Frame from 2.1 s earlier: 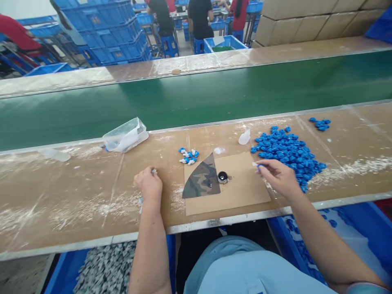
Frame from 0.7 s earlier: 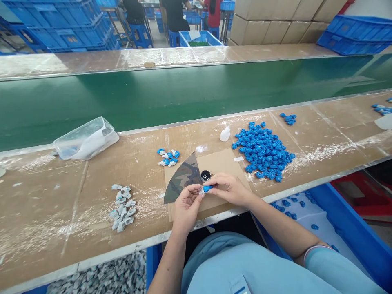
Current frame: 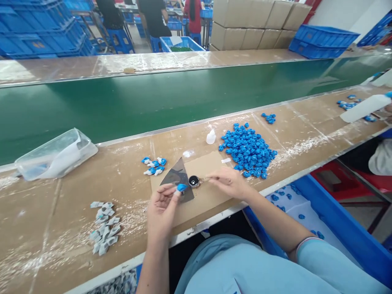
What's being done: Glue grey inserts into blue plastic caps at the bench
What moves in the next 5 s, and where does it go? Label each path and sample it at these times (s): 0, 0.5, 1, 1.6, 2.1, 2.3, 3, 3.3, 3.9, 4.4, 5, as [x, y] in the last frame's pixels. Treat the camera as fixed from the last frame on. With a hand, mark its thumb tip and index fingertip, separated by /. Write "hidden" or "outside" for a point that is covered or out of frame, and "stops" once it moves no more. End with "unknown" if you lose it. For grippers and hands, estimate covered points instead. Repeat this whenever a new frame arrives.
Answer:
blue plastic cap: [181, 188] [141, 175] [135, 177] stops
grey insert: [176, 192] [135, 179] [132, 172] stops
blue plastic cap: hidden [233, 169] [223, 170] [201, 178] [199, 179] [200, 180] [196, 199] [197, 198] [153, 171] hidden hidden
grey insert: hidden hidden [111, 203] [148, 197] [181, 197] [184, 196] [191, 202] [192, 202] [148, 175] hidden hidden
blue plastic cap: hidden hidden hidden hidden hidden hidden hidden hidden [238, 170] [231, 167] [209, 177]
left hand: [179, 192]/[170, 187] [138, 184]/[132, 178] [115, 202]/[114, 203] [152, 197]/[148, 191] [185, 198]/[181, 193] [187, 197]/[183, 193] [192, 203]/[190, 193] [195, 201]/[189, 193] [155, 178]/[147, 176] [105, 200]/[106, 195] [143, 194]/[139, 192]
right hand: [212, 180]/[206, 179] [233, 171]/[228, 169] [221, 172]/[219, 169] [203, 180]/[196, 178] [201, 180]/[194, 179] [202, 182]/[195, 179] [197, 201]/[191, 198] [197, 202]/[191, 197] [237, 170]/[235, 169] [228, 171]/[228, 166] [208, 181]/[203, 177]

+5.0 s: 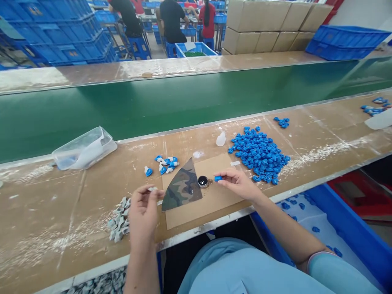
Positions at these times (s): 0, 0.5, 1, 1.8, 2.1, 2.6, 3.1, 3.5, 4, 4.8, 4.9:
blue plastic cap: [218, 178] [207, 180] [208, 180] [204, 197] [202, 189] [148, 171] hidden hidden hidden hidden hidden
grey insert: [152, 190] [194, 193] [197, 194] [200, 200] [198, 193] [144, 173] hidden hidden hidden hidden hidden
blue plastic cap: hidden hidden hidden hidden hidden [251, 160] [240, 163] [216, 179] [207, 180] [210, 180] [209, 184]
grey insert: hidden hidden hidden hidden hidden hidden [124, 201] [119, 196] [186, 194] [192, 196] [192, 195]
left hand: [155, 189]/[152, 187] [196, 193]/[192, 189] [200, 196]/[195, 192] [202, 199]/[200, 194] [199, 192]/[194, 187] [148, 174]/[144, 170] [125, 200]/[124, 202] [124, 198]/[123, 194] [189, 196]/[183, 194] [190, 194]/[190, 193] [191, 194]/[190, 193]
right hand: [217, 182]/[212, 177] [209, 181]/[203, 179] [210, 180]/[203, 178] [206, 199]/[202, 196] [217, 186]/[212, 182] [249, 161]/[247, 160] [240, 164]/[238, 161] [216, 180]/[213, 178] [210, 180]/[204, 179] [211, 182]/[206, 180] [210, 186]/[206, 183]

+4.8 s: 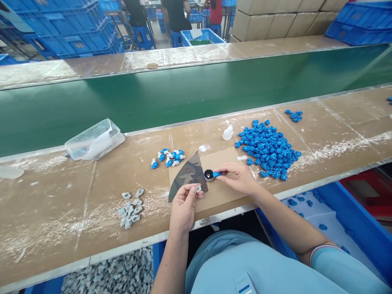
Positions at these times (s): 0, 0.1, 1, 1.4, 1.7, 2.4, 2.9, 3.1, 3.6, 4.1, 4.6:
blue plastic cap: [216, 174] [215, 177] [213, 191] [216, 193] [216, 189] [162, 159] hidden hidden hidden hidden hidden
grey insert: [198, 189] [199, 188] [208, 194] [212, 196] [213, 192] [158, 163] hidden hidden hidden hidden hidden
blue plastic cap: hidden hidden hidden hidden hidden [244, 163] [238, 167] [229, 177] [217, 172] [215, 173] [210, 185]
grey insert: hidden hidden hidden hidden hidden hidden [141, 189] [161, 182] [199, 186] [201, 187] [204, 188]
left hand: [197, 187]/[196, 186] [197, 187]/[197, 186] [210, 196]/[208, 190] [215, 197]/[209, 188] [217, 192]/[209, 186] [166, 164]/[160, 158] [142, 189]/[144, 187] [162, 183]/[162, 178] [202, 188]/[201, 181] [204, 189]/[200, 183] [207, 191]/[203, 183]
right hand: [217, 176]/[213, 174] [216, 180]/[213, 177] [214, 194]/[210, 191] [219, 194]/[213, 192] [218, 193]/[211, 187] [246, 164]/[242, 161] [234, 169]/[233, 166] [225, 173]/[225, 173] [217, 174]/[212, 172] [216, 174]/[211, 172] [211, 188]/[206, 185]

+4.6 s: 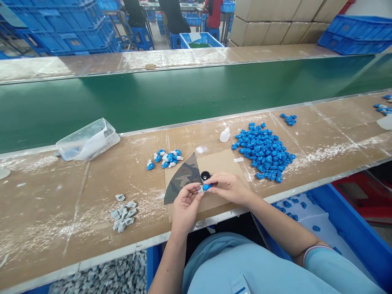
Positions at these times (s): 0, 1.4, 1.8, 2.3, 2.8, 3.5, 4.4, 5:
blue plastic cap: [206, 187] [209, 192] [211, 190] [212, 194] [165, 167] hidden hidden hidden
grey insert: [201, 189] [204, 195] [207, 195] [207, 197] [160, 172] hidden hidden hidden
blue plastic cap: hidden hidden hidden hidden [255, 177] [229, 176] [211, 175] [206, 190]
grey insert: hidden hidden hidden hidden hidden [119, 196] [193, 191] [201, 193]
left hand: [204, 192]/[200, 185] [208, 195]/[202, 188] [210, 194]/[204, 188] [209, 194]/[202, 187] [168, 169]/[163, 167] [119, 194]/[125, 192] [198, 192]/[193, 188] [204, 195]/[200, 188]
right hand: [208, 190]/[203, 187] [210, 195]/[206, 191] [211, 195]/[207, 190] [215, 196]/[210, 189] [255, 177]/[251, 175] [228, 180]/[225, 173] [213, 175]/[207, 174] [208, 192]/[203, 189]

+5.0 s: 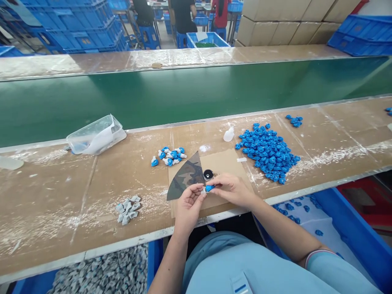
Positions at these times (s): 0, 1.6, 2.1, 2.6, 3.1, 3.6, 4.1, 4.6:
blue plastic cap: hidden [250, 158] [247, 159] [242, 161] [227, 171] [218, 173] stops
grey insert: hidden [135, 204] [136, 193] [170, 190] [203, 188] stops
left hand: [207, 193]/[203, 185] [144, 194]/[143, 189] [142, 194]/[143, 188] [176, 189]/[172, 187] [204, 190]/[201, 187] stops
right hand: [211, 190]/[206, 187] [246, 157]/[246, 158] unknown

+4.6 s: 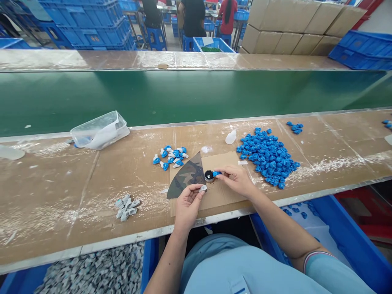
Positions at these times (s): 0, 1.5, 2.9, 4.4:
blue plastic cap: [216, 174] [184, 168] [193, 156] [193, 156]
grey insert: [203, 188] [179, 170] [194, 152] [194, 152]
blue plastic cap: hidden [244, 156] [215, 174] [207, 192]
grey insert: hidden hidden [155, 199] [203, 195]
left hand: [206, 191]/[201, 186] [185, 170]/[178, 167] [157, 200]/[156, 196] [206, 194]/[201, 190]
right hand: [216, 175]/[211, 172] [244, 158]/[240, 156] [216, 175]/[212, 173] [207, 195]/[204, 193]

